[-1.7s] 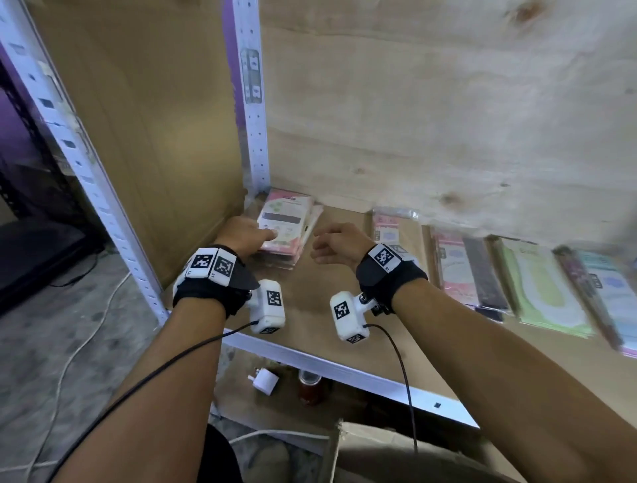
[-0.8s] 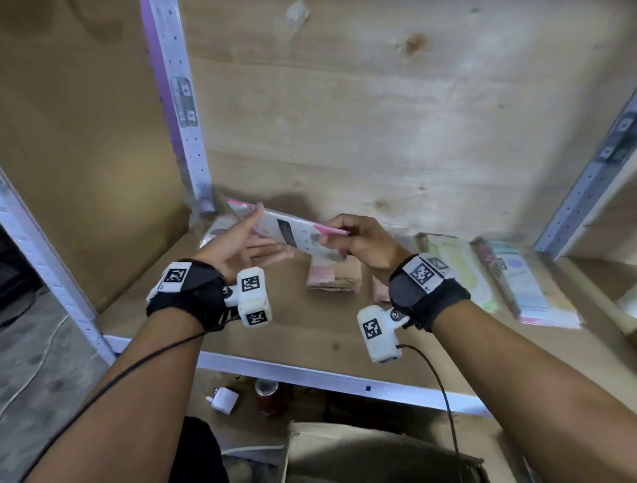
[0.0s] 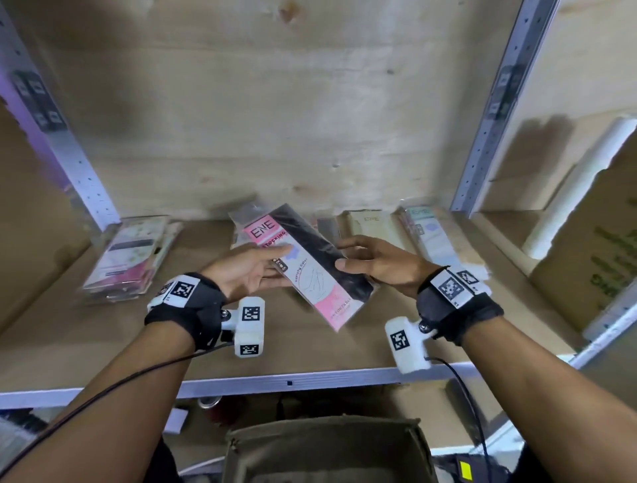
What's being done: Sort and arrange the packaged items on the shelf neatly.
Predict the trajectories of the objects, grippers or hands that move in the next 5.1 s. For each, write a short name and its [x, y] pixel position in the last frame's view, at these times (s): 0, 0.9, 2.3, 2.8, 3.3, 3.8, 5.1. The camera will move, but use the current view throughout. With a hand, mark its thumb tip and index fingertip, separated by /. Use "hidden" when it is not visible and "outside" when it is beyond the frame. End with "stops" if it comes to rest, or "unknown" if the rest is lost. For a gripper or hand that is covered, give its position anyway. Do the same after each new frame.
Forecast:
pink packet of black stockings: [307, 265] [334, 271] [305, 245] stops
pink packet of beige stockings: [127, 251] [127, 251] [127, 251] [127, 251] [127, 251] [177, 210] [328, 289]
left hand: [291, 250]/[296, 251] [275, 216]/[281, 232] [297, 244]/[284, 242] [122, 247]/[118, 260] [106, 270]/[103, 273] [157, 234]/[156, 230] [270, 220]/[280, 241]
right hand: [335, 264]/[334, 248] [374, 275]/[359, 256] [338, 243]/[351, 236] [209, 236]/[203, 239] [156, 265]/[160, 256] [215, 191]/[208, 198] [351, 284]/[344, 279]

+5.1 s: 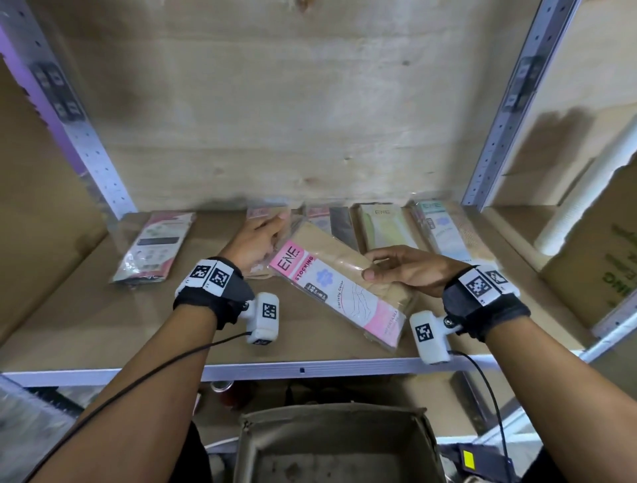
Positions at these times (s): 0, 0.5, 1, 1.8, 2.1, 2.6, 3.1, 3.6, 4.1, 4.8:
pink packet of beige stockings: [341, 282] [340, 231] [317, 214] [261, 232] stops
pink packet of black stockings: [155, 246] [155, 246] [155, 246] [155, 246] [155, 246] [155, 246] [168, 239] [198, 219] [308, 254] [353, 262]
left hand: [285, 213]/[294, 234] [272, 205]/[299, 241] [298, 241]/[293, 233] [252, 251]/[246, 252] [234, 235]/[229, 249] [133, 252]/[118, 246] [145, 240]/[146, 258] [191, 201]/[200, 209] [286, 227]/[288, 231] [293, 206]/[294, 239]
right hand: [364, 277]/[356, 272] [363, 246]/[356, 238] [331, 237]/[327, 228] [274, 251]/[289, 243] [270, 239]/[285, 218] [187, 243]/[184, 244] [186, 244]/[190, 242] [249, 246]/[235, 222] [344, 251]/[337, 239] [391, 259]/[379, 245]

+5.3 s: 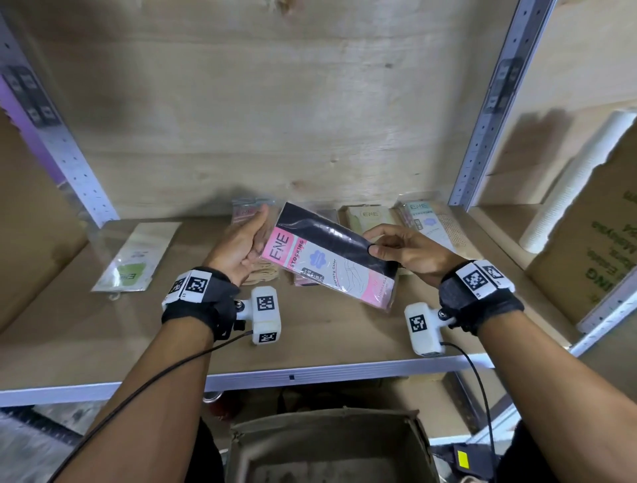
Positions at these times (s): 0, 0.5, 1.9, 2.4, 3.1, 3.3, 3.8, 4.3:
pink packet of black stockings: [331, 256] [325, 217] [313, 241] stops
light green packet of foot socks: [137, 256] [137, 256] [137, 256] [137, 256] [145, 240] [176, 205] [328, 179] [369, 231]
left hand: [268, 205]/[273, 237] [307, 238]/[300, 227] [269, 223]/[270, 215] [120, 253]/[118, 253] [95, 266]/[108, 254] [140, 242]/[136, 213] [296, 201]/[283, 203] [345, 230]/[345, 230]
right hand: [371, 252]/[362, 243] [346, 228]/[357, 224] [341, 224]/[345, 213] [192, 246]/[188, 242] [170, 245]/[171, 232] [197, 203]/[193, 201] [370, 149]/[363, 166] [389, 248]/[394, 254]

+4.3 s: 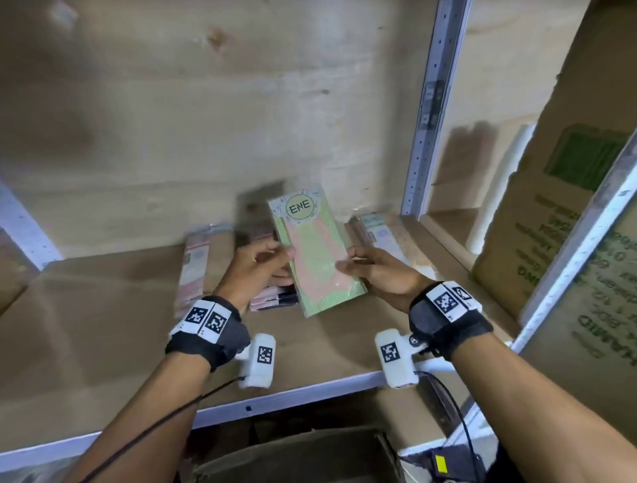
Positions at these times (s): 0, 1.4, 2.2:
light green packet of foot socks: [316, 250] [336, 243] [336, 248]
left hand: [292, 251]/[294, 251] [330, 254]/[313, 245] [318, 253]/[311, 243]
right hand: [336, 266]/[343, 270] [347, 259]/[360, 244] [345, 273]/[359, 259]

